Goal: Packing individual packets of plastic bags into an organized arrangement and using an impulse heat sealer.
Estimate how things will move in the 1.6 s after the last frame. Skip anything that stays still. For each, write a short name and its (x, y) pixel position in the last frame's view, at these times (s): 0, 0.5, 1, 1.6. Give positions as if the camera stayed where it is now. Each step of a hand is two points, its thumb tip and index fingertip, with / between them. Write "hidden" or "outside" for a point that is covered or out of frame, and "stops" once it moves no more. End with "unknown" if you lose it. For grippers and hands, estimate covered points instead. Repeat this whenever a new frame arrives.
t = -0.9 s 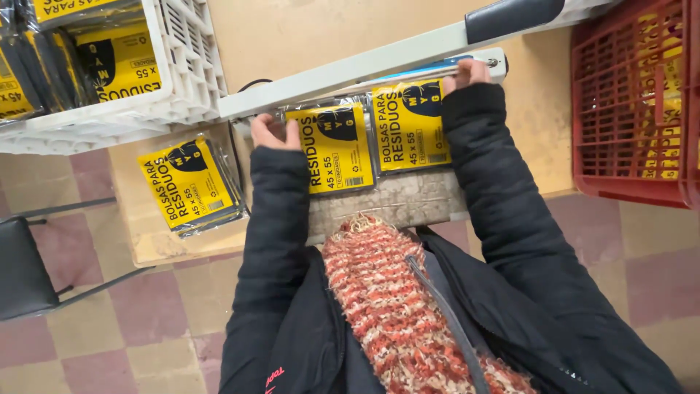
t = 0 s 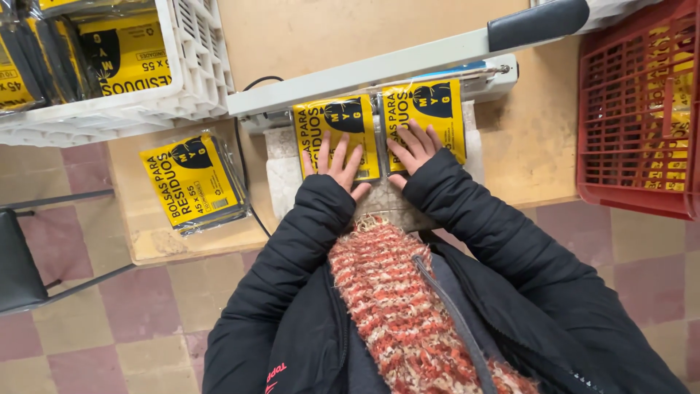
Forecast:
yellow packet of trash bags: (336, 140) (336, 140) (339, 139) (345, 152)
heat sealer arm with black handle: (407, 61) (407, 61) (380, 81) (370, 95)
left hand: (369, 186)/(359, 145) (368, 187)/(357, 148) (368, 185)/(358, 148) (214, 184)/(209, 205)
right hand: (393, 179)/(391, 139) (421, 104)/(430, 79) (440, 39)/(455, 35) (429, 78)/(449, 60)

